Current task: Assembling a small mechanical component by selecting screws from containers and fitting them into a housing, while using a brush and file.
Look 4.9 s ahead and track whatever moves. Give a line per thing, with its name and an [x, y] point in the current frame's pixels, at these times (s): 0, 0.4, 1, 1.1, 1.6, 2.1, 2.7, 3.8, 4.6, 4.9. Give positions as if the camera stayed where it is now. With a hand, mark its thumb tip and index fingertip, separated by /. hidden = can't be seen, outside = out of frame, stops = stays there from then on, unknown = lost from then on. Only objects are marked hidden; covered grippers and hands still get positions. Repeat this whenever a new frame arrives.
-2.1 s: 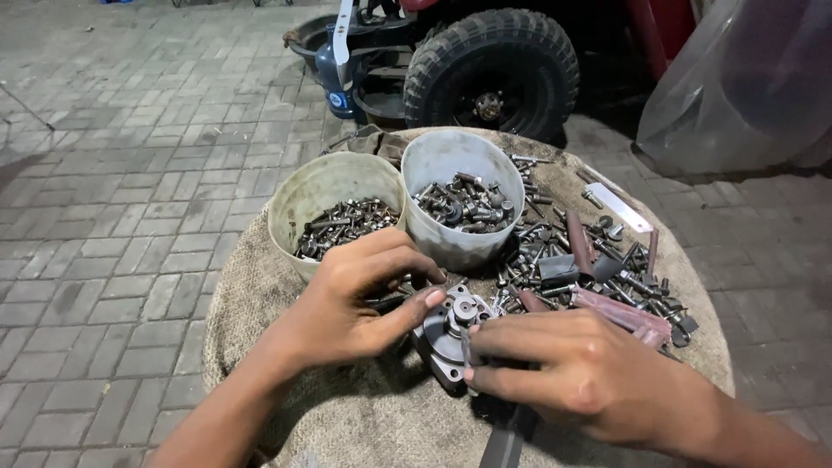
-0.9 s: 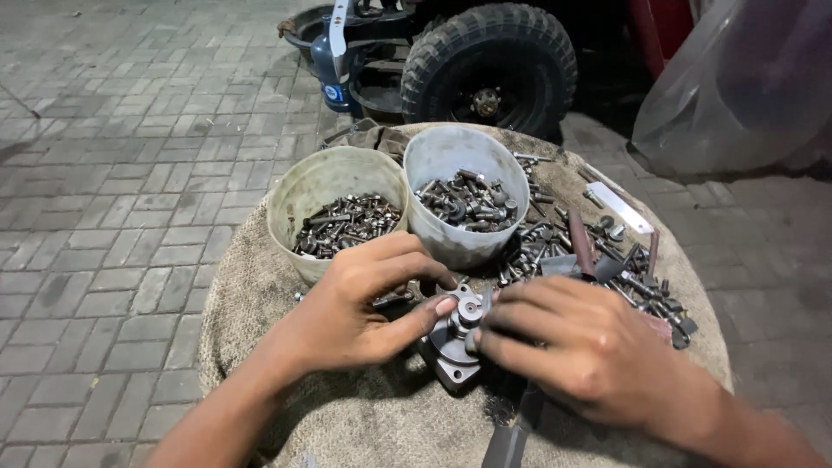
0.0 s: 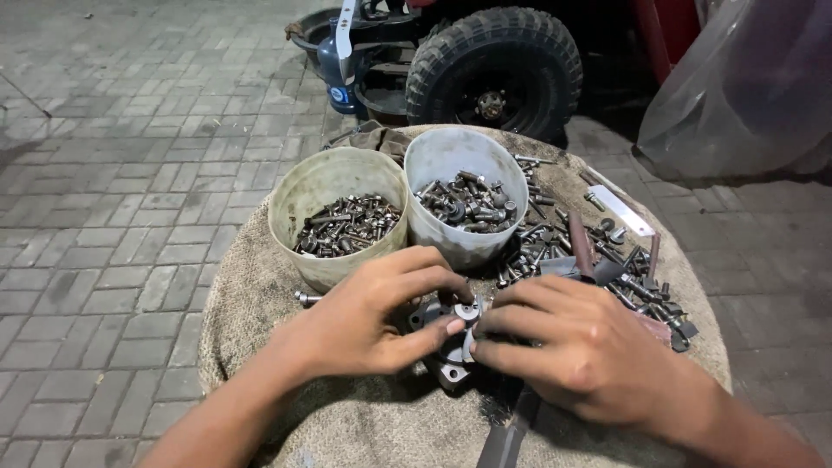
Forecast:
small folded gray sandpaper: [473, 335] [491, 298] [498, 284] [491, 303] [480, 317] [468, 332] [481, 291] [495, 306] [497, 335] [497, 339]
left hand: [449, 326]/[464, 296] [466, 331]/[478, 291] [471, 312]/[440, 292] [472, 306]/[441, 292] [427, 262]/[418, 269] [439, 275]/[434, 270] [428, 265]/[424, 267] [441, 316]/[450, 283] [441, 299]/[451, 271] [441, 298]/[448, 268]
right hand: [506, 371]/[479, 348] [520, 320]/[497, 310] [526, 312]/[499, 299] [522, 324]/[497, 307] [492, 355]/[467, 341] [508, 340]/[473, 335] [534, 325]/[489, 313] [494, 304]/[477, 293] [480, 313]/[487, 316] [478, 318]/[487, 321]

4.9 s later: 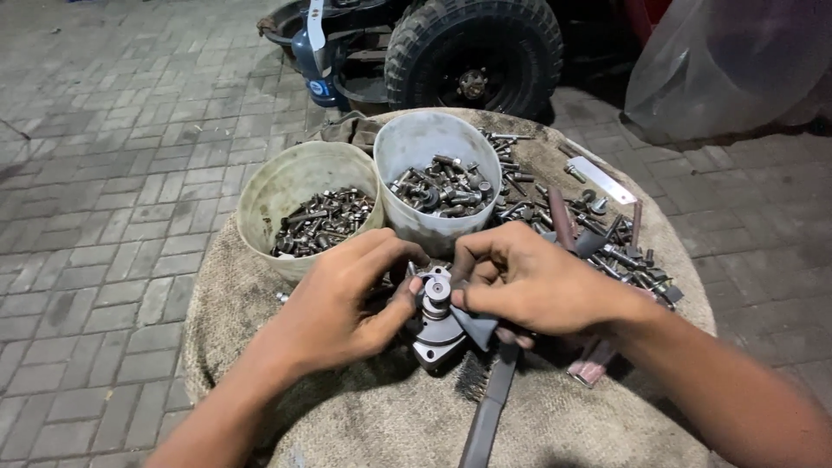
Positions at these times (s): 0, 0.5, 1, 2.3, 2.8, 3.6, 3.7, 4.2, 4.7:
small folded gray sandpaper: [474, 324] [470, 314] [474, 314] [470, 309] [487, 272] [452, 306] [450, 321] [452, 312] [453, 330]
left hand: [413, 287]/[418, 257] [410, 289]/[420, 259] [411, 290]/[422, 259] [436, 306]/[446, 271] [446, 307]/[451, 274] [418, 290]/[416, 267] [398, 281]/[404, 259] [400, 295]/[410, 268] [409, 301]/[418, 270]
right hand: [453, 304]/[463, 307] [452, 289]/[458, 294] [456, 292]/[462, 297] [464, 287]/[463, 286] [489, 250]/[488, 253] [447, 279]/[450, 281] [441, 294]/[445, 296] [448, 292]/[448, 295] [451, 306]/[453, 306]

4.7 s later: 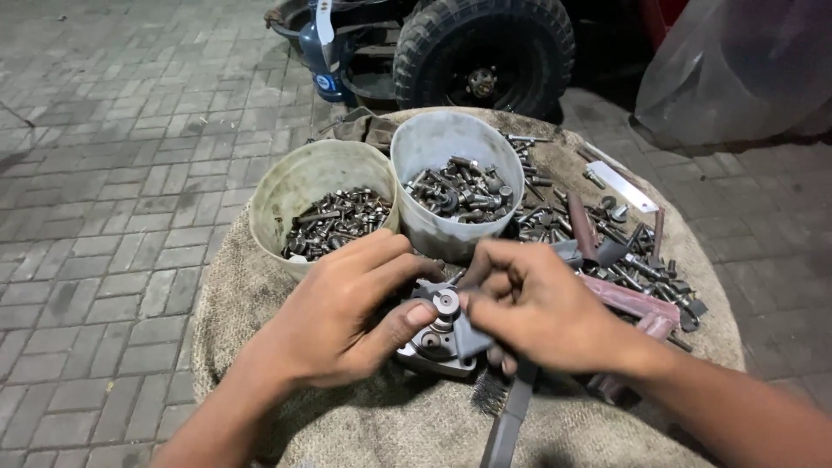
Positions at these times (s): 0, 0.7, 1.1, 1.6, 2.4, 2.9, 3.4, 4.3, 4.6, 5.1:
small folded gray sandpaper: [469, 334] [470, 332] [469, 315] [466, 321] [461, 320] [461, 316] [475, 274] [488, 285] [487, 298] [469, 331]
left hand: [430, 306]/[438, 273] [438, 312]/[436, 275] [446, 312]/[438, 280] [438, 305]/[442, 282] [431, 301]/[440, 276] [434, 302]/[438, 276] [432, 302]/[445, 273] [448, 319]/[448, 269] [446, 308]/[431, 282] [425, 295]/[417, 287]
right hand: [467, 310]/[469, 309] [469, 313]/[465, 307] [458, 291]/[465, 295] [456, 293]/[461, 296] [451, 294]/[457, 294] [451, 291]/[457, 292] [476, 256]/[477, 251] [516, 290]/[496, 277] [511, 315]/[492, 288] [495, 341]/[475, 319]

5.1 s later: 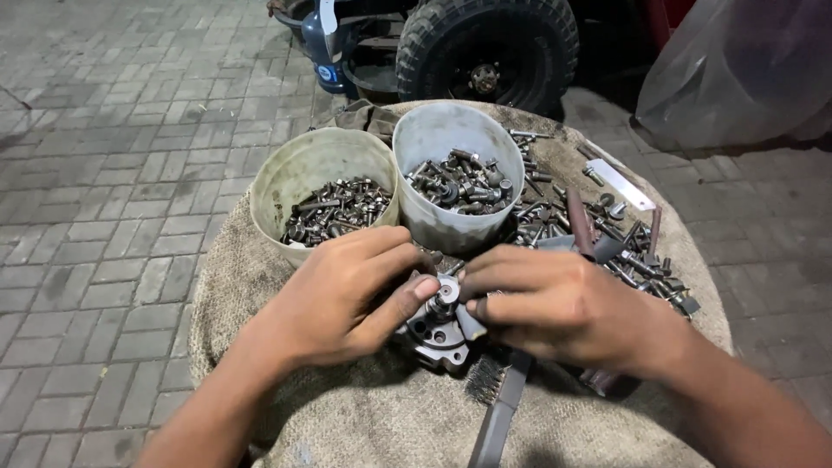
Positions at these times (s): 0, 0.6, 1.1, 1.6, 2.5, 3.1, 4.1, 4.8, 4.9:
metal pump housing with central shaft: [441, 325] [432, 328] [438, 325] [440, 323] [448, 326] [447, 326] [450, 328] [427, 341] [429, 341]
small folded gray sandpaper: [469, 321] [470, 324] [475, 325] [491, 292] [489, 292] [482, 289] [480, 273] [451, 270] [458, 267]
left hand: [428, 284]/[419, 277] [426, 289]/[422, 275] [424, 289]/[425, 271] [425, 287]/[421, 274] [436, 301]/[434, 278] [431, 300]/[434, 271] [440, 297]/[434, 287] [406, 249]/[413, 258] [407, 252]/[410, 259]
right hand: [494, 332]/[477, 309] [495, 343]/[477, 320] [509, 341]/[473, 319] [521, 308]/[484, 274] [464, 310]/[465, 304] [462, 300]/[462, 298] [453, 292]/[461, 292] [435, 292]/[436, 294] [444, 289]/[438, 286]

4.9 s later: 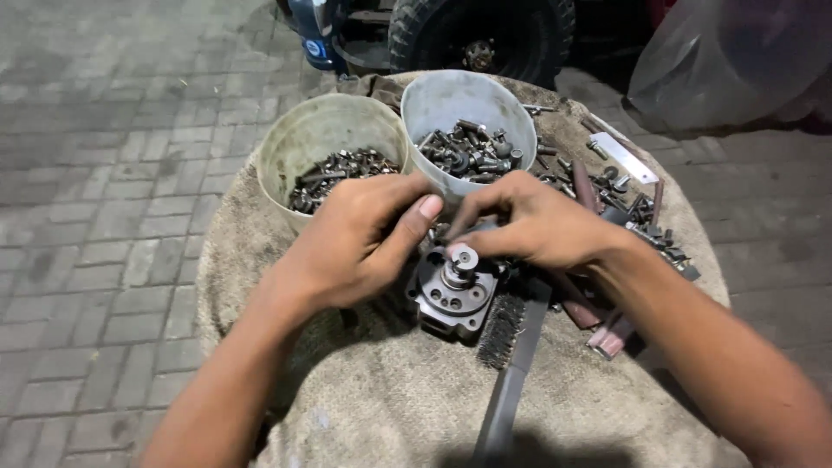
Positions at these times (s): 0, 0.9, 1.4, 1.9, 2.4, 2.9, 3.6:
small folded gray sandpaper: [473, 230] [487, 257] [486, 245] [492, 266] [479, 277] hidden hidden
left hand: [433, 205]/[433, 216] [461, 257]/[466, 234] [457, 256]/[464, 228] [457, 257]/[463, 232] [456, 259]/[462, 234] [458, 266]/[466, 234] [457, 269]/[467, 239]
right hand: [460, 251]/[452, 250] [502, 267]/[490, 268] [505, 288]/[500, 281] [510, 278]/[491, 270] [508, 311]/[495, 294] [530, 290]/[503, 272] [512, 302]/[483, 290]

